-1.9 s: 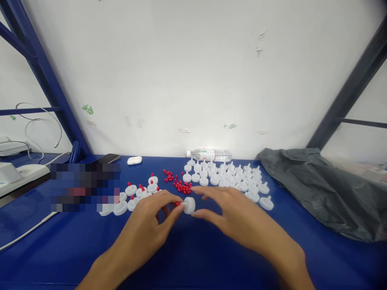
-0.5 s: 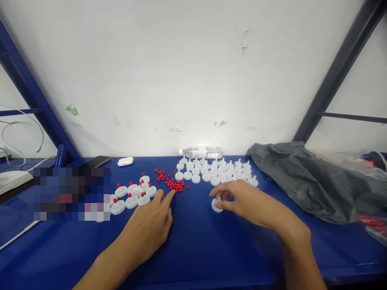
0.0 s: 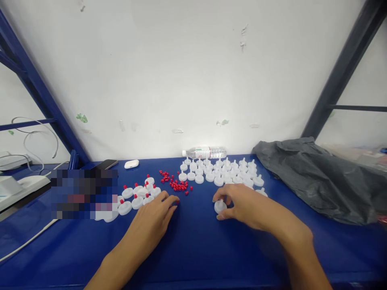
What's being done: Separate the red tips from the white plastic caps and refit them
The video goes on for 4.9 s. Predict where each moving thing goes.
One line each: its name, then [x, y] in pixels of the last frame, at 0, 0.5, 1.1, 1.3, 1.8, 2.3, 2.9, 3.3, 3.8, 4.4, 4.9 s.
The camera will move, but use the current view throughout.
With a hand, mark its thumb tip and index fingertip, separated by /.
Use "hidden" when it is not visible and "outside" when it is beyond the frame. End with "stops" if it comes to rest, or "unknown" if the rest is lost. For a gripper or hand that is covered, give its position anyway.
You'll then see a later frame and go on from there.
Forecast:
white plastic spout cap: [220, 207] [198, 211] [193, 214] [194, 210] [192, 207] [190, 209] [185, 211] [187, 207] [190, 206] [189, 212] [189, 214]
small red tip: hidden [186, 208] [181, 212] [181, 213] [181, 211] [178, 211] [179, 211] [180, 210] [181, 210] stops
left hand: [172, 204]/[178, 202] [182, 208]/[184, 208] [183, 215]/[188, 211] [182, 215]/[189, 211] [182, 215]/[187, 207] [177, 212]/[182, 223] [177, 209]/[177, 233] [178, 210]/[180, 222] [145, 192]/[149, 189] [142, 192]/[144, 194] [141, 196]/[144, 198]
right hand: [220, 214]/[214, 203] [201, 212]/[189, 213] [199, 220]/[194, 216] [196, 218]/[189, 214] [189, 220]/[185, 207] [184, 220]/[177, 204] [183, 219]/[173, 211] [184, 213]/[177, 208] [186, 209]/[185, 212] [186, 212]/[184, 215] [187, 215]/[184, 217]

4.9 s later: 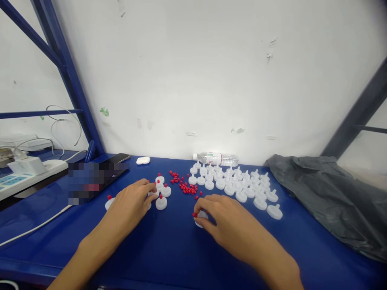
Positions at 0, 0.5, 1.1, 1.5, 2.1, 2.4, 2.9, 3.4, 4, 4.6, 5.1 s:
white plastic spout cap: [161, 204] [161, 204] [161, 204] [155, 201] [133, 209] stops
white plastic spout cap: [201, 218] [196, 217] [184, 206] [172, 191] [161, 177] stops
white plastic spout cap: [275, 212] [275, 212] [275, 212] [275, 212] [273, 212] [269, 213] [259, 212] [219, 213] [197, 221] [198, 203] [194, 209]
small red tip: [161, 197] [161, 197] [161, 197] [156, 195] [132, 202] stops
small red tip: [195, 214] [197, 211] [182, 200] [171, 184] [161, 171] stops
small red tip: hidden hidden hidden hidden hidden hidden hidden hidden [192, 213] [186, 203] hidden
right hand: [198, 219]/[196, 221] [201, 215]/[193, 213] [209, 217]/[193, 218] [212, 209]/[202, 207] [261, 195]/[256, 191] [265, 210]/[263, 207] [255, 216]/[255, 214] [217, 218]/[215, 216] [191, 234]/[187, 196] [193, 215]/[187, 198] [185, 222]/[180, 201]

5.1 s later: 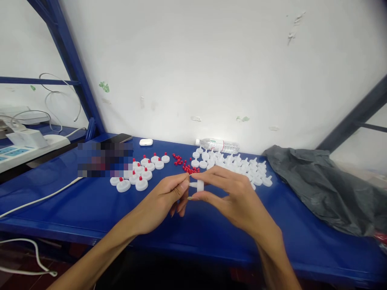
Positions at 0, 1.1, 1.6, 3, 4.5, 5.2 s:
white plastic spout cap: [200, 186] hidden [164, 184] stops
white plastic spout cap: hidden [251, 187] [245, 191] [224, 177] hidden hidden
white plastic spout cap: hidden hidden hidden hidden [226, 168] [216, 165]
left hand: [192, 180]/[186, 200] [174, 180]/[164, 191] [195, 176]/[202, 178] [214, 177]/[214, 190] [195, 172]/[196, 173] [198, 163]/[198, 165]
right hand: [195, 194]/[190, 177] [252, 192]/[249, 186] [240, 193]/[237, 189] [219, 184]/[216, 171] [220, 169]/[223, 165] [217, 169]/[215, 162]

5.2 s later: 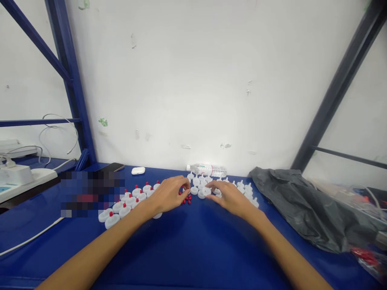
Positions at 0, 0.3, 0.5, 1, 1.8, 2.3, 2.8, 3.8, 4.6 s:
white plastic spout cap: [206, 191] [200, 195] [200, 194] [201, 190] [200, 186] [197, 192] [180, 186] hidden hidden
left hand: [189, 190]/[189, 192] [194, 188]/[194, 190] [195, 190]/[195, 191] [196, 189]/[195, 190] [196, 186]/[195, 196] [194, 187]/[189, 202] [178, 180]/[171, 189] [180, 228]/[176, 228] [190, 181]/[189, 185]
right hand: [207, 196]/[205, 188] [200, 200]/[196, 191] [200, 199]/[196, 190] [201, 195]/[197, 186] [202, 190]/[197, 179] [199, 198]/[194, 185] [205, 188]/[198, 181] [202, 197]/[198, 193] [201, 198]/[200, 192]

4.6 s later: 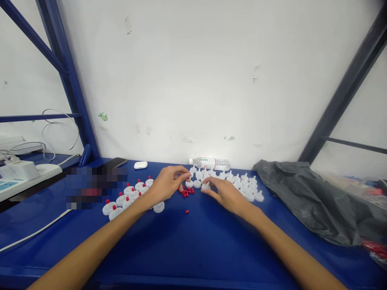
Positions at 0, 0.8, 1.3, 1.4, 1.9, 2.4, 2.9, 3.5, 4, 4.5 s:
white plastic spout cap: [206, 187] [202, 187] [200, 187] [199, 188] [195, 186] [178, 178] [171, 183] [163, 190] [163, 190] hidden
small red tip: [187, 212] [187, 212] [187, 212] [187, 212] [187, 212] [187, 212] [187, 212] [189, 208] [190, 205] [191, 199]
left hand: [192, 174]/[191, 179] [198, 182]/[197, 186] [192, 184]/[191, 192] [191, 185]/[190, 193] [189, 182]/[188, 190] [183, 175]/[184, 178] [172, 190]/[169, 195] [191, 216]/[190, 216] [188, 208]/[192, 211] [190, 187]/[196, 188]
right hand: [203, 191]/[202, 186] [200, 194]/[200, 178] [198, 193]/[200, 184] [198, 194]/[200, 186] [195, 193]/[197, 187] [204, 185]/[200, 176] [206, 187]/[202, 181] [205, 187]/[203, 183] [207, 186]/[202, 181] [204, 189]/[201, 185]

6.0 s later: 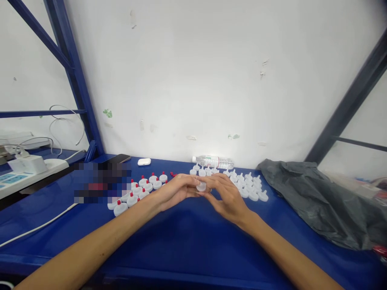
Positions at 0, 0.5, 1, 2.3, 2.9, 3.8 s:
white plastic spout cap: [201, 187] [201, 187] [177, 169] [170, 196] stops
left hand: [200, 183]/[208, 185] [202, 185]/[210, 185] [189, 164]/[190, 166] [175, 175]/[175, 178] [173, 179]/[173, 183] [171, 180]/[173, 184]
right hand: [204, 191]/[204, 192] [204, 191]/[202, 192] [203, 187]/[202, 178] [204, 190]/[201, 181] stops

